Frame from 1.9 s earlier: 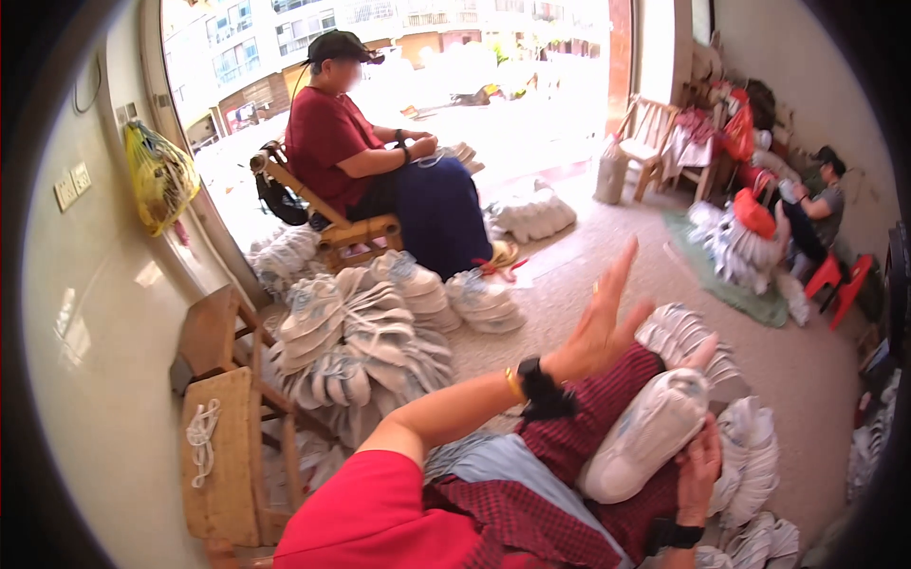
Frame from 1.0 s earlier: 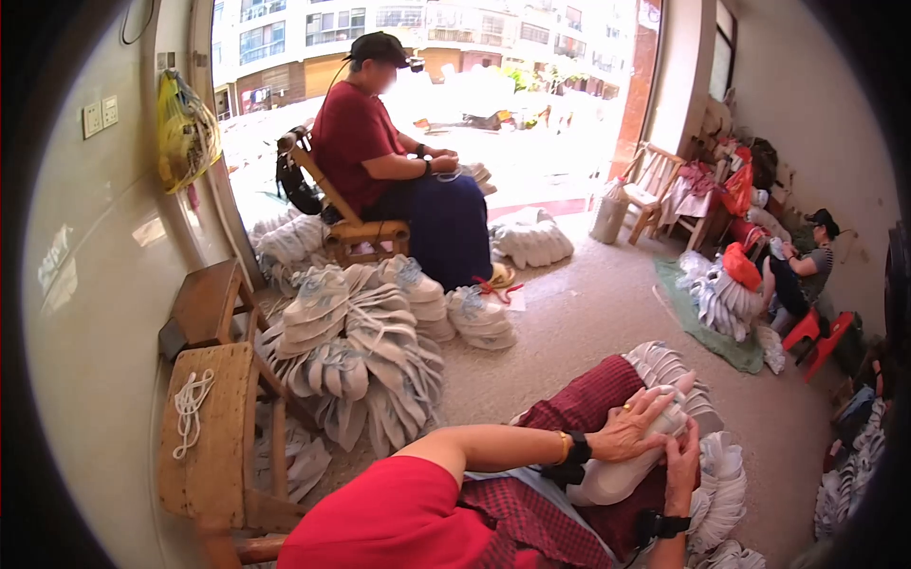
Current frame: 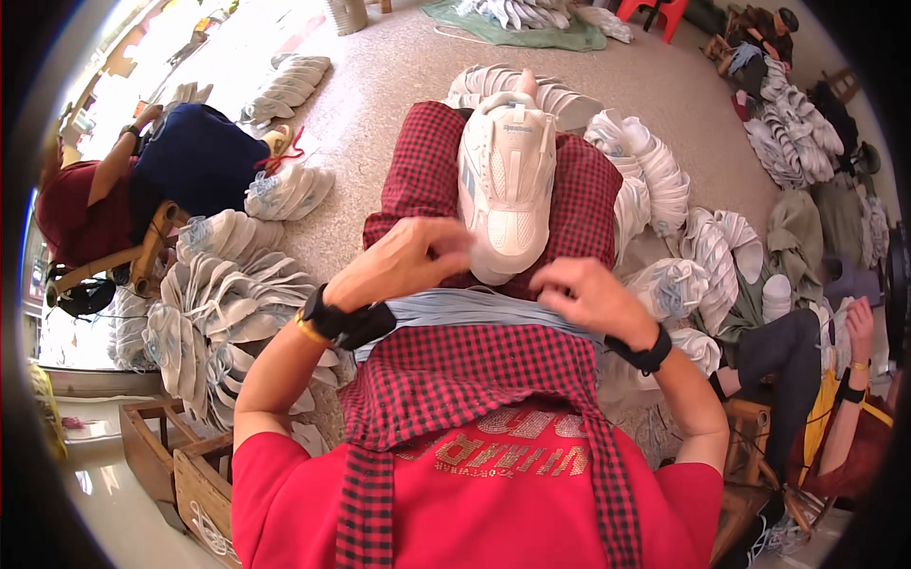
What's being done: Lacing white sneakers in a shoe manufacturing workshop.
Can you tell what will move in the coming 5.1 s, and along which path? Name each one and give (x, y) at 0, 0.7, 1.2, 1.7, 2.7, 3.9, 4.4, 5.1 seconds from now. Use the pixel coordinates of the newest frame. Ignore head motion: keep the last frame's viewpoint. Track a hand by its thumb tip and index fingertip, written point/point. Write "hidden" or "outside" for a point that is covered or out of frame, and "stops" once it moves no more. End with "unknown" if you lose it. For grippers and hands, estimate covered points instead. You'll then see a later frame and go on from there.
white sneaker: (507, 182) (507, 182) (507, 182) (507, 182) (507, 182) (510, 190) (495, 183) (496, 198)
light blue shoelace: hidden (555, 270) (556, 234) (533, 281) (580, 331) (586, 300) (563, 259) (562, 288)
left hand: (463, 263)/(469, 244) (477, 260)/(472, 279) (320, 66)/(309, 136) (511, 107)/(493, 164) (605, 268)/(565, 286) (511, 196)/(520, 168) (481, 182)/(505, 148) (499, 194)/(502, 173)
right hand: (544, 296)/(541, 290) (539, 275)/(543, 275) (634, 274)/(633, 278) (595, 325)/(598, 322) (566, 253)/(550, 227) (568, 207)/(560, 205) (529, 149)/(516, 128) (506, 151)/(510, 153)

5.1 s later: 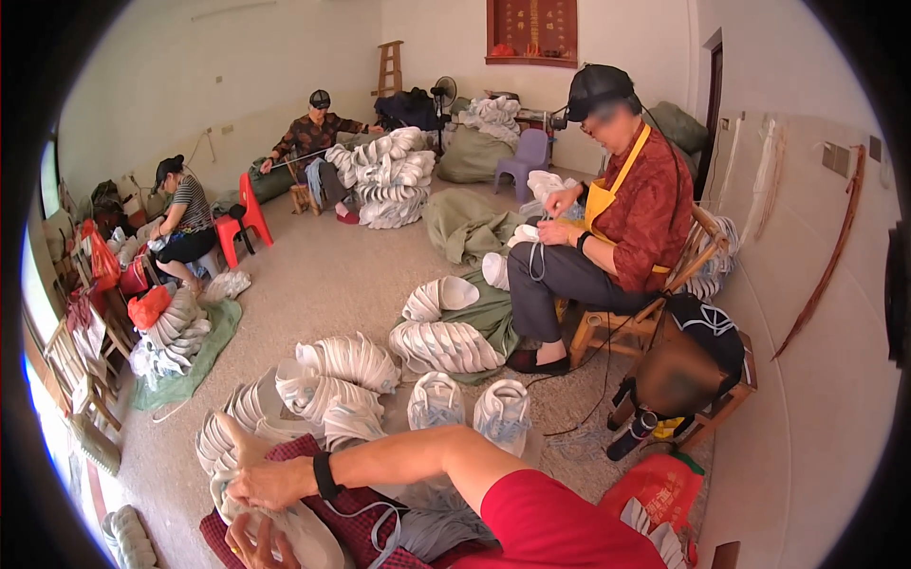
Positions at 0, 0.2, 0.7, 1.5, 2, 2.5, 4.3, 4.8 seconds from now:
light blue shoelace: (379, 521) (383, 518) (351, 520) (305, 507) (304, 506) (303, 517) (290, 537) (290, 532)
left hand: (280, 534)/(266, 522) (288, 542)/(243, 518) (281, 547)/(244, 526) (287, 539)/(283, 544) (287, 539)/(286, 544) (295, 540)/(283, 538) outside/(216, 566) outside
right hand: (253, 504)/(256, 501) (259, 489)/(256, 486) (293, 504)/(279, 500) (301, 515)/(299, 510) (301, 520)/(303, 510) (302, 521)/(299, 514) (321, 498)/(293, 493) (340, 473)/(333, 471)

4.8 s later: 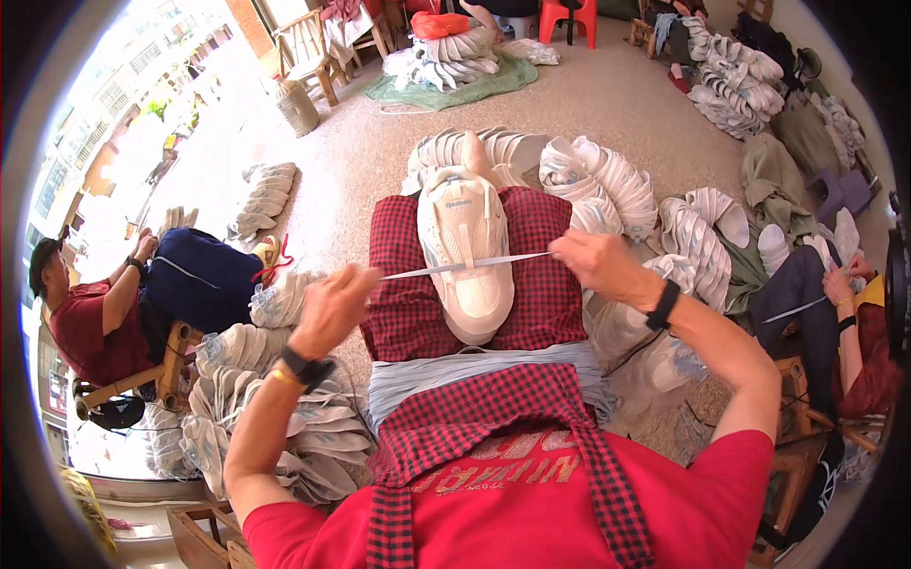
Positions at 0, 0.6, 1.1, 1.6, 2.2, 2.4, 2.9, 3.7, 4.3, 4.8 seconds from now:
light blue shoelace: (467, 265) (428, 334) (456, 288) (465, 272) (472, 269) (473, 269) (470, 270) (486, 267) (513, 287) (514, 285)
left hand: (363, 291)/(371, 280) (103, 387)/(99, 374) unknown
right hand: (566, 256)/(561, 250) (870, 233)/(871, 228) unknown

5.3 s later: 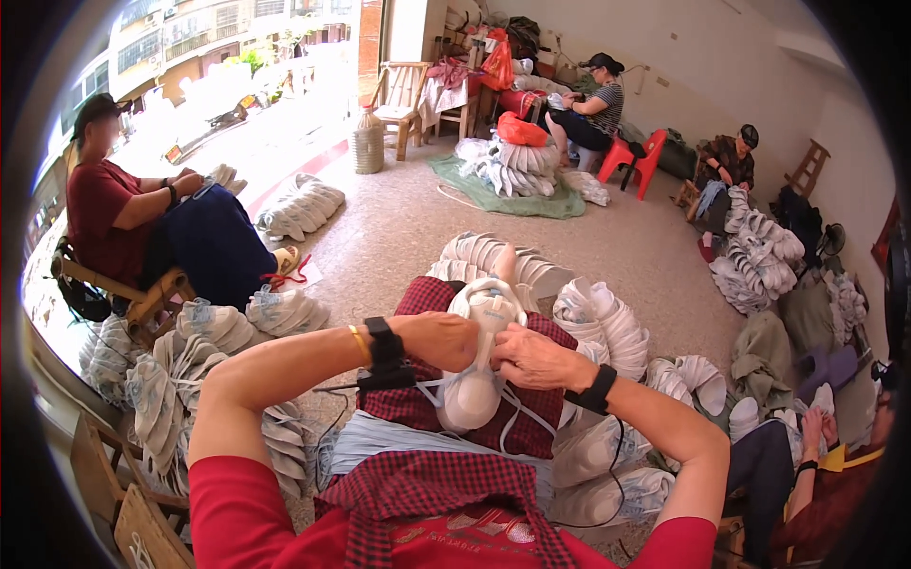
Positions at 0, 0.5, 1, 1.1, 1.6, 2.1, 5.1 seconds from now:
light blue shoelace: (503, 395) (507, 398) (506, 399) (508, 400) (504, 375) (489, 372) (473, 372)
left hand: (458, 369)/(467, 368) (470, 357)/(460, 350) (473, 358)/(470, 357) (474, 357)/(474, 354) (477, 364)/(477, 362) (488, 310)/(493, 309) unknown
right hand: (507, 371)/(496, 370) (499, 361)/(498, 357) (499, 363)/(498, 359) (495, 367)/(498, 361) (502, 306)/(496, 310) (528, 298)/(517, 303) (499, 382)/(491, 377)

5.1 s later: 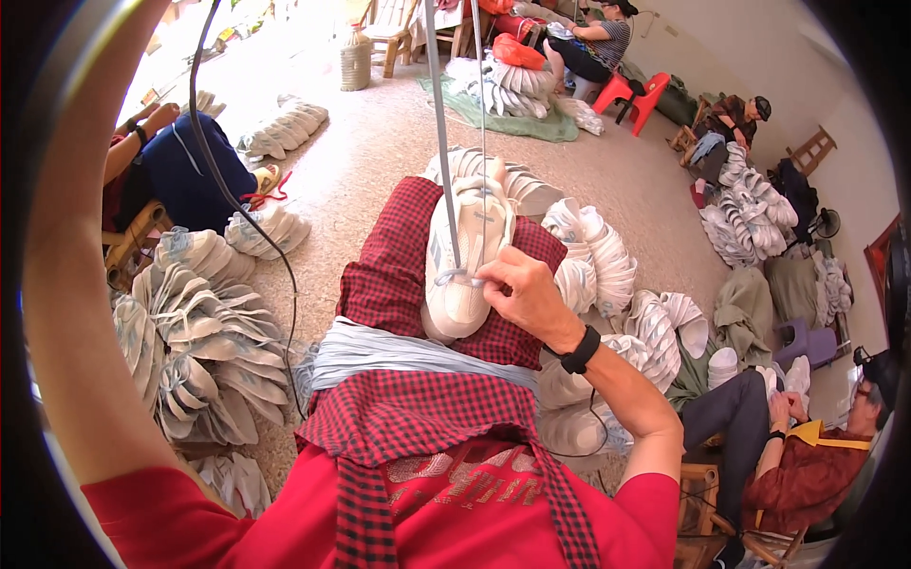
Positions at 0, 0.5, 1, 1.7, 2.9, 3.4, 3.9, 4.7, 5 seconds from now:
light blue shoelace: (461, 275) (464, 271) (468, 266) (464, 266) (501, 214) (478, 265) (469, 256) (465, 263) (465, 263)
right hand: (488, 286)/(480, 280) (540, 261)/(542, 236) (474, 160)/(470, 184) (466, 175)/(465, 192) (551, 134)/(529, 146) (446, 253)/(425, 335) (703, 229)/(695, 239) (504, 230)/(513, 213) (481, 228)/(498, 208)

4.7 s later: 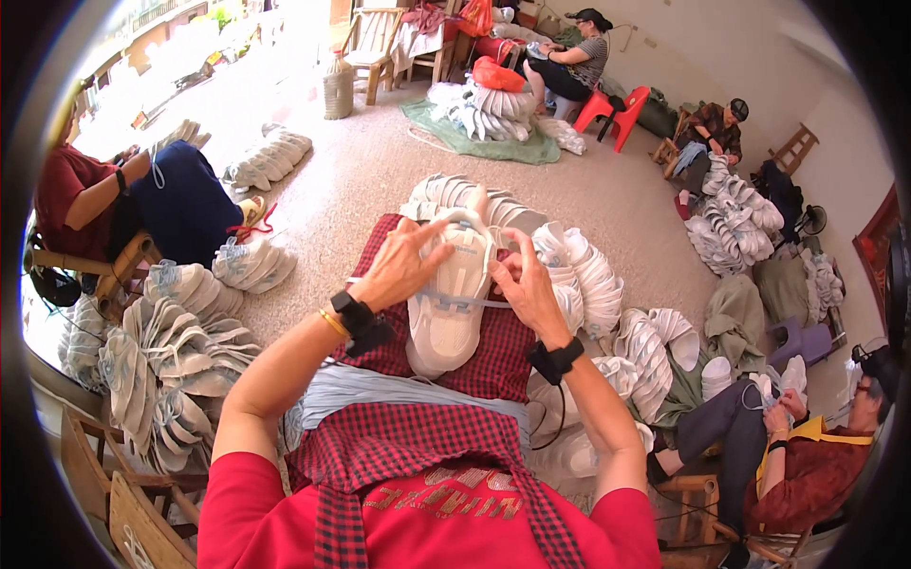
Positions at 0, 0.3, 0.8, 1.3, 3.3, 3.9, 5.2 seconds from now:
light blue shoelace: (451, 300) (451, 300) (451, 300) (448, 307) (574, 398) (448, 314) (448, 315)
left hand: (447, 251)/(440, 219) (441, 256)/(435, 234) (443, 256)/(436, 231) (422, 311)/(416, 294) (184, 181)/(149, 169) (420, 288)/(421, 284) (425, 298)/(426, 286)
right hand: (488, 266)/(497, 248) (465, 264)/(481, 242) (475, 263)/(488, 250) (471, 316)/(484, 308) (812, 369)/(816, 361) (480, 304)/(489, 305) (474, 312)/(478, 296)

